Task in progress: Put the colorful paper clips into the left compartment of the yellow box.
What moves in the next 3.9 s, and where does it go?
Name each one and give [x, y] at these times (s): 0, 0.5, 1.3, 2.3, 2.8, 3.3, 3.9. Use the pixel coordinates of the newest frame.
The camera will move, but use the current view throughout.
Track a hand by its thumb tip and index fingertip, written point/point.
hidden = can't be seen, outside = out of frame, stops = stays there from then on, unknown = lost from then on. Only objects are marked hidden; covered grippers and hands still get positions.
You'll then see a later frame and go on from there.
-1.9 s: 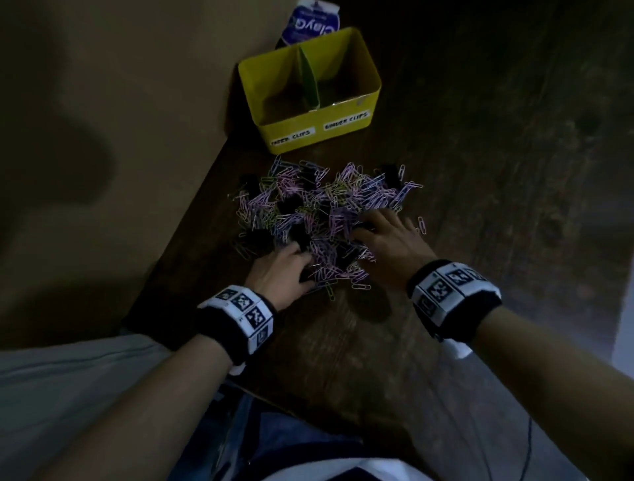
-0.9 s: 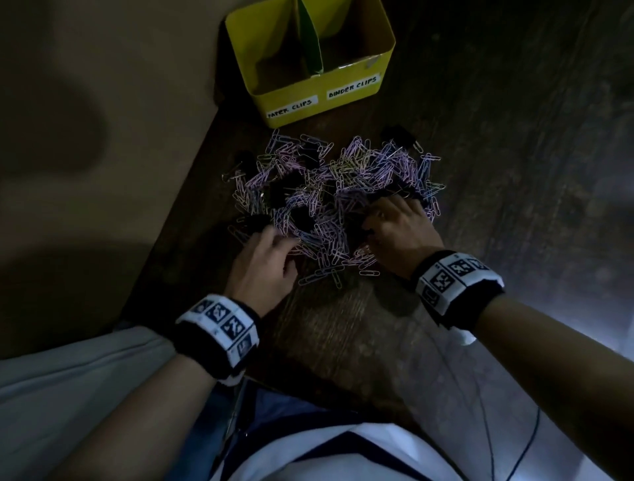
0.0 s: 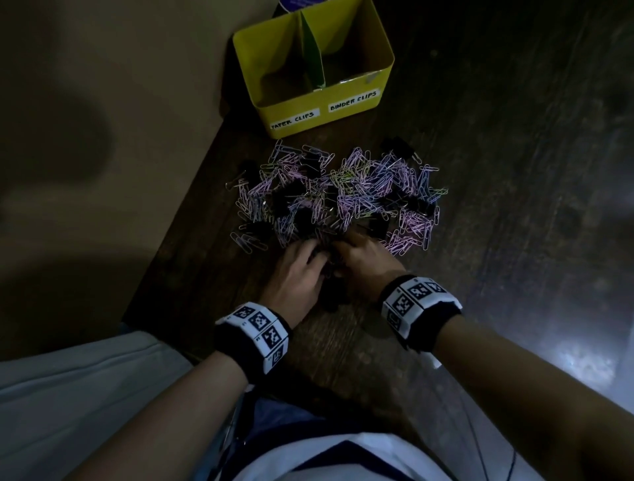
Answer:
bunch of colorful paper clips: hidden [316, 237] [326, 242] [282, 57] hidden hidden hidden
bunch of colorful paper clips: hidden hidden [356, 230] [365, 112] [338, 55] hidden hidden
left hand: [319, 277]/[324, 258] [305, 255]/[309, 249] [322, 254]/[326, 242] [289, 47]/[278, 38] [288, 71]/[284, 61] [253, 127]/[259, 118] [263, 219]/[260, 196]
right hand: [338, 269]/[332, 244] [348, 259]/[340, 251] [361, 235]/[352, 226] [375, 122]/[374, 108] [354, 65]/[356, 49] [280, 64]/[280, 48] [288, 231]/[270, 201]

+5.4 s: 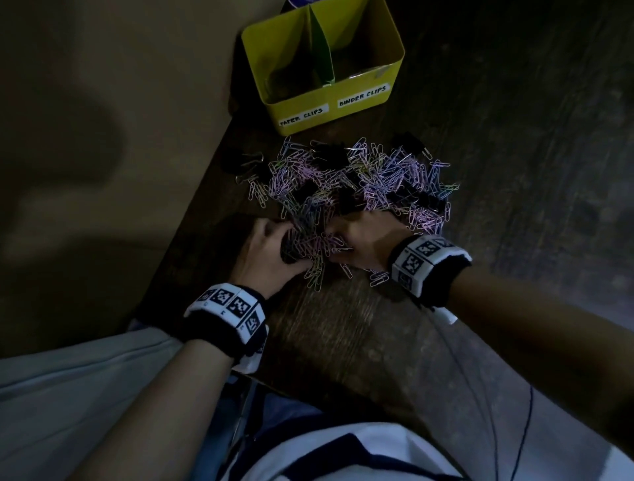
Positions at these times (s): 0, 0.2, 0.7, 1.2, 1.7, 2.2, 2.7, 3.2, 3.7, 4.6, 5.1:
bunch of colorful paper clips: hidden hidden [316, 247] [308, 235] [277, 106] hidden hidden hidden hidden hidden hidden
bunch of colorful paper clips: hidden hidden hidden [329, 230] [343, 202] [341, 63] hidden hidden hidden hidden hidden
left hand: [310, 261]/[293, 223] [327, 275]/[310, 223] [318, 249]/[318, 243] [304, 240]/[304, 232] [286, 110]/[283, 96] [291, 67]/[292, 60] [261, 137]/[267, 129] [276, 179]/[274, 160] [276, 188]/[269, 167] [282, 157]/[292, 136] [261, 193]/[282, 164]
right hand: [330, 256]/[326, 224] [326, 278]/[317, 220] [329, 248]/[326, 239] [335, 229]/[330, 230] [344, 208]/[347, 200] [335, 87]/[342, 79] [285, 60]/[294, 45] [280, 108]/[276, 103] [311, 203]/[295, 195] [352, 180]/[323, 144] [355, 173]/[342, 134]

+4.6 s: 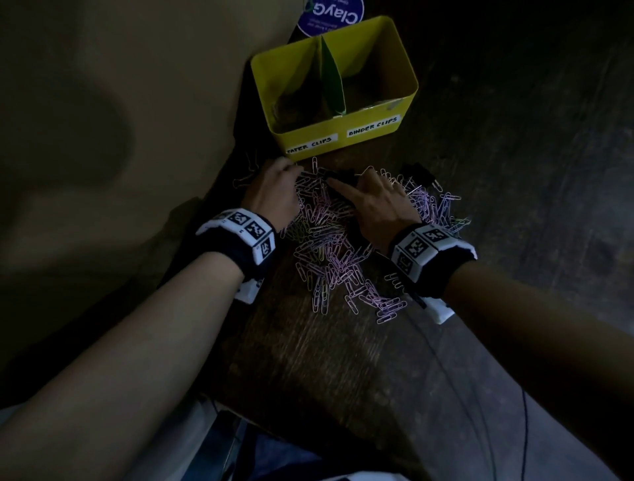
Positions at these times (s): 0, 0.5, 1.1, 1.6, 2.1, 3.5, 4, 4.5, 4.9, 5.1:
left hand: [289, 185]/[299, 163] [265, 221]/[289, 192] [289, 233]/[278, 210] [308, 242]/[302, 221] [300, 227]/[299, 211] [296, 178]/[307, 161] [298, 250]/[321, 228] [314, 266]/[313, 225] [312, 284]/[298, 252] [322, 282]/[315, 243]
right hand: [361, 211]/[332, 174] [364, 204]/[352, 164] [310, 249]/[304, 209] [323, 229]/[316, 217] [341, 220]/[328, 217] [303, 65]/[320, 61] [320, 160]/[311, 142] [332, 277]/[317, 262] [363, 333]/[373, 332] [332, 294]/[331, 296]

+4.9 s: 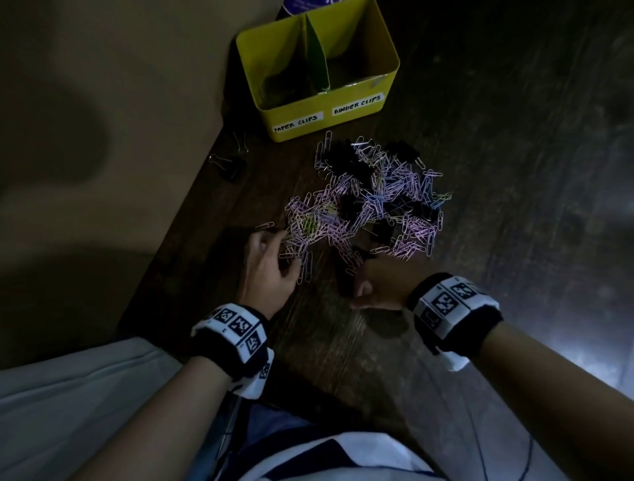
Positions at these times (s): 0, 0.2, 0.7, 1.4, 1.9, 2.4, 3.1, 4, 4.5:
bunch of colorful paper clips: hidden hidden hidden [300, 218] [285, 196] [272, 67] hidden hidden hidden
bunch of colorful paper clips: hidden hidden hidden [320, 213] [330, 185] [338, 152] [280, 57] hidden hidden
left hand: [301, 259]/[287, 229] [311, 256]/[303, 219] [311, 249]/[295, 199] [301, 228]/[303, 205] [287, 206]/[282, 186] [277, 74]/[274, 62] [252, 87]/[260, 81] [278, 231]/[292, 225] [294, 241]/[307, 250]
right hand: [350, 303]/[359, 303] [320, 267]/[319, 269] [317, 251]/[317, 217] [327, 217]/[309, 209] [335, 190]/[331, 173] [339, 155]/[344, 136] [285, 25]/[280, 11] [313, 168]/[301, 155] [326, 255]/[314, 243]

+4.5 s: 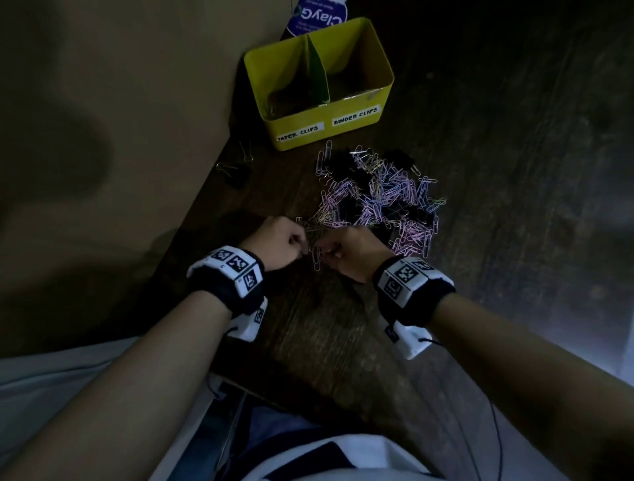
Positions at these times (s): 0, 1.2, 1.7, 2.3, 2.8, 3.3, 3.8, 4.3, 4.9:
bunch of colorful paper clips: [308, 241] [302, 229] [280, 154] [293, 100] hidden hidden hidden hidden hidden
bunch of pink paper clips: hidden [326, 222] [333, 202] [342, 108] hidden hidden hidden hidden hidden
black binder clip: hidden hidden hidden hidden hidden hidden hidden [317, 162] [287, 167]
black binder clip: hidden hidden hidden hidden hidden hidden [358, 172] [369, 175] [414, 135]
left hand: [296, 243]/[308, 251] [305, 233]/[302, 223] [281, 162]/[280, 150] [291, 102]/[295, 92] [263, 89]/[268, 80] [269, 93]/[279, 85] [354, 177]/[347, 143] [328, 167]/[323, 149] [355, 161]/[351, 149]
right hand: [326, 256]/[315, 245] [333, 224]/[322, 220] [334, 213]/[335, 191] [333, 115]/[337, 105] [290, 69]/[293, 55] [294, 89]/[292, 76] [362, 110]/[355, 104] [363, 178]/[358, 170] [409, 139]/[404, 127]

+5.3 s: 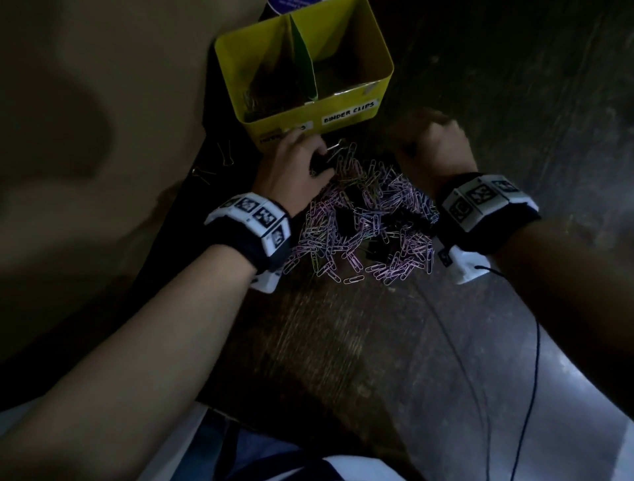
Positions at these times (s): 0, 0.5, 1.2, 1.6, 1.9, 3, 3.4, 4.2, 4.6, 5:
bunch of colorful paper clips: hidden hidden hidden hidden hidden [295, 209] [258, 60] hidden hidden hidden
bunch of colorful paper clips: hidden hidden hidden hidden hidden [338, 209] [351, 179] [277, 14] hidden hidden
black binder clip: [250, 179] [223, 184] stops
black binder clip: [321, 161] [293, 169] [254, 180] stops
left hand: [334, 168]/[324, 151] [304, 175]/[318, 154] [293, 231]/[316, 201] [306, 202]/[321, 176] [311, 241]/[306, 205] [290, 226]/[290, 212] [255, 86]/[248, 67] [236, 96]/[242, 90] [290, 192]/[303, 175] [298, 239]/[313, 208]
right hand: [398, 142]/[387, 135] [362, 216]/[362, 196] [352, 231]/[353, 187] [339, 248]/[348, 196] [322, 261]/[334, 195] [339, 219]/[340, 207] [345, 192]/[349, 192] [273, 21]/[282, 14] [264, 84]/[266, 67] [296, 153]/[288, 143]

